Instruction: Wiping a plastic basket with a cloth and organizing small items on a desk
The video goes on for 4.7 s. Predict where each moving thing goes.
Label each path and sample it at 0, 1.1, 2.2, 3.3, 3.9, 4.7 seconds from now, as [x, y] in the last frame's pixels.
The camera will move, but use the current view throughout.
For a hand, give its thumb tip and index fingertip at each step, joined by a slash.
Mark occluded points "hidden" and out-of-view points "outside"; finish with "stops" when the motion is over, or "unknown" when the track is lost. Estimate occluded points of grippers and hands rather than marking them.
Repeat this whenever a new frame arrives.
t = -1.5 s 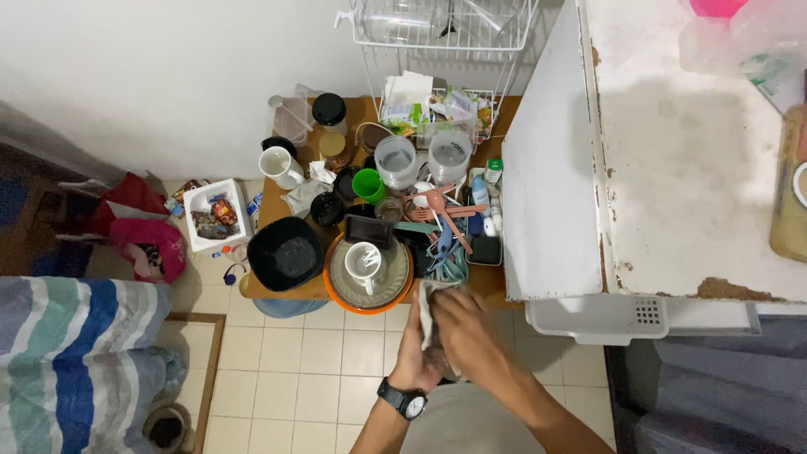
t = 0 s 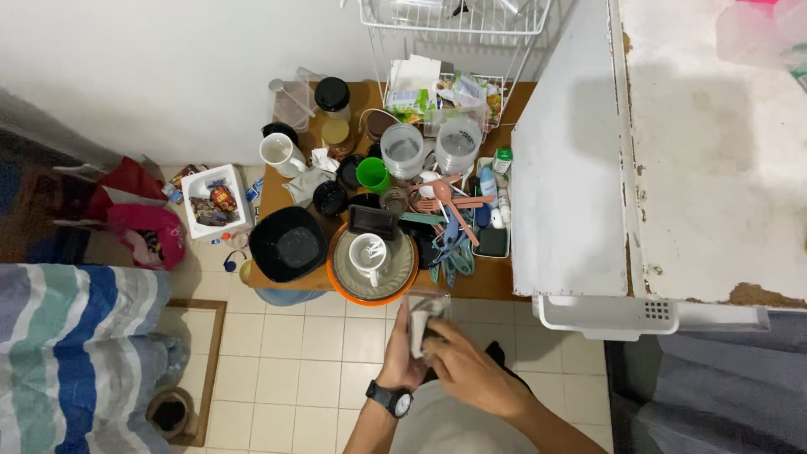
grey-white wiping cloth: [424, 325] [461, 221] stops
clear rectangular plastic lid: [429, 325] [416, 293] [776, 379] [713, 315] [703, 311] [715, 313]
left hand: [406, 299]/[436, 310] [386, 267]/[422, 262] [701, 385]/[692, 387] [686, 340]/[673, 334] [681, 337]/[668, 332] [697, 337]/[670, 335]
right hand: [431, 357]/[428, 363] [463, 269]/[466, 263] [792, 408]/[786, 403] [734, 338]/[728, 337] [724, 336]/[719, 329] [748, 337]/[746, 330]

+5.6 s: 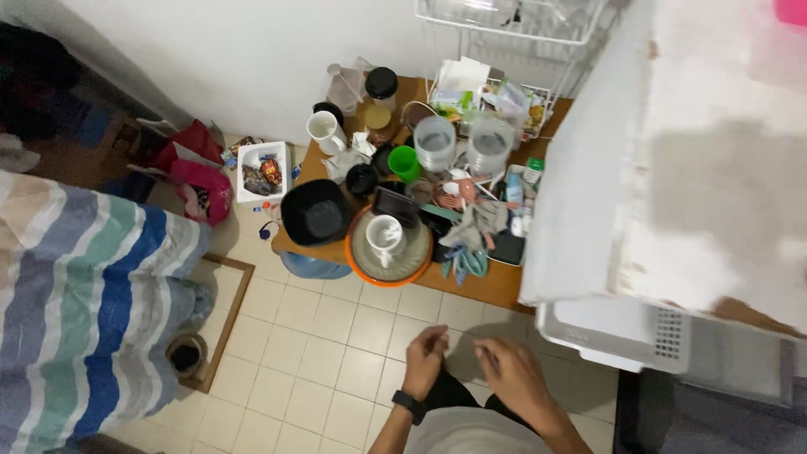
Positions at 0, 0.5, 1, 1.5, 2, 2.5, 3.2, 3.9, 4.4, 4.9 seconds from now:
grey-white wiping cloth: [474, 224] [474, 224] [474, 224] [474, 224] [474, 224] [472, 213] [444, 300] [469, 316] [472, 355] [473, 331]
dark brown rectangular plastic tray: [396, 206] [396, 206] [392, 205] [396, 199] [402, 271] [408, 273] [445, 292] [464, 352] [468, 345] [471, 358]
left hand: [445, 337]/[448, 330] [362, 207]/[357, 199] [375, 198]/[372, 189] [367, 190]/[351, 172] [403, 244]/[409, 228] [399, 235]/[411, 231] [413, 253]/[457, 257] [438, 297]/[487, 303] [436, 308]/[474, 306] [442, 316]/[497, 335]
right hand: [479, 351]/[473, 344] [413, 206]/[417, 195] [405, 196]/[406, 194] [415, 205]/[421, 201] [472, 235]/[477, 230] [473, 210]/[474, 210] [439, 325]/[435, 314] [460, 352]/[449, 335] [485, 382]/[468, 371] [472, 372]/[456, 347]

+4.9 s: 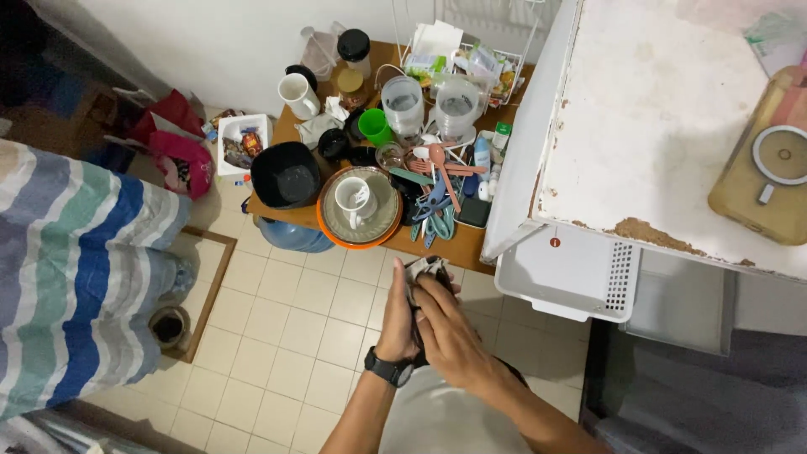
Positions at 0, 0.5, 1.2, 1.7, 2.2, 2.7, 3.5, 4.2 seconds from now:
grey-white wiping cloth: [425, 274] [439, 257] [369, 229] [375, 215] [394, 208] [389, 221] [378, 246] [378, 235]
dark brown rectangular plastic tray: [426, 303] [385, 279] [365, 259] [375, 264] [387, 256] [381, 252] [390, 256] [387, 283]
left hand: [395, 259]/[448, 279] [383, 251]/[381, 245] [354, 236]/[381, 234] [373, 242]/[389, 250] [384, 245]/[406, 246] [365, 229]/[390, 229] [384, 253]/[391, 248] [388, 252]/[403, 248]
right hand: [422, 310]/[409, 289] [451, 266]/[444, 250] [358, 275]/[357, 244] [376, 243]/[373, 228] [393, 235]/[392, 218] [399, 256]/[385, 236] [387, 276]/[373, 263] [380, 250]/[370, 241]

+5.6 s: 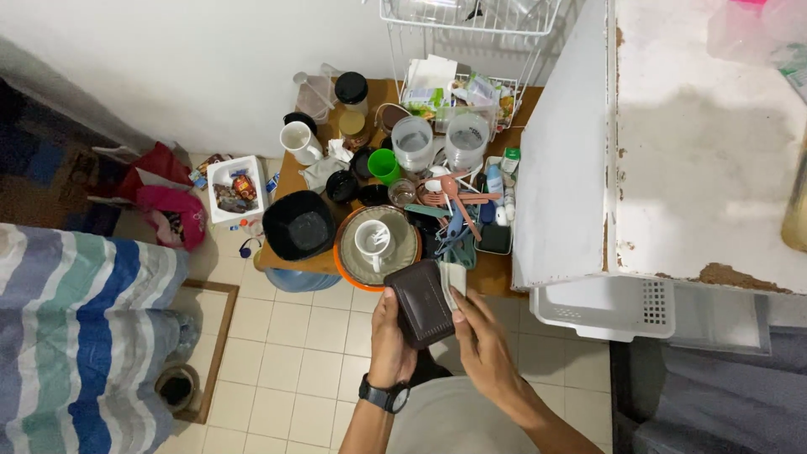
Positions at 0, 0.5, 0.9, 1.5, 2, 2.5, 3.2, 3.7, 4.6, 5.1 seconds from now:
grey-white wiping cloth: [453, 282] [460, 315] [446, 315] [439, 289] [437, 310] [421, 304] [414, 291] [397, 316] [447, 214] [447, 214]
dark brown rectangular plastic tray: [420, 304] [417, 299] [429, 291] [429, 315] [428, 310] [419, 318] [398, 301] [393, 290] [414, 314] [585, 393]
left hand: [388, 289]/[410, 276] [385, 286]/[406, 272] [398, 280]/[400, 263] [417, 283]/[436, 275] [409, 282]/[435, 271] [407, 286]/[429, 280] [391, 272]/[412, 257] [385, 265]/[404, 257] [394, 286]/[422, 280] [595, 372]/[592, 341]
right hand: [458, 319]/[451, 289] [458, 324]/[454, 311] [454, 339]/[449, 316] [435, 311]/[431, 287] [446, 344]/[423, 331] [427, 315]/[412, 302] [421, 323]/[404, 292] [392, 315]/[383, 301] [441, 326]/[438, 330] [588, 404]/[590, 400]

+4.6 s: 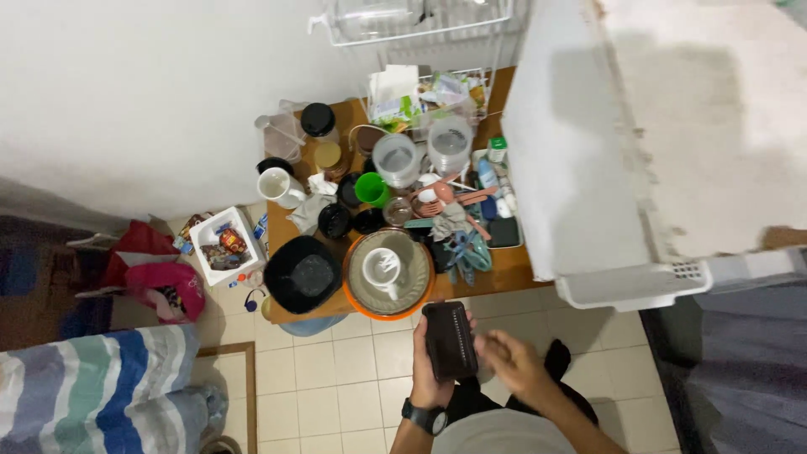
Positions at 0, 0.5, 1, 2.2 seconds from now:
dark brown rectangular plastic tray: [450, 340] [647, 376] outside [732, 256]
left hand: [422, 318]/[448, 302] [659, 358]/[641, 322] [768, 336]/[736, 319] [743, 304]/[694, 285]
right hand: [480, 344]/[477, 348] [650, 383]/[651, 377] outside [765, 276]/[758, 263]

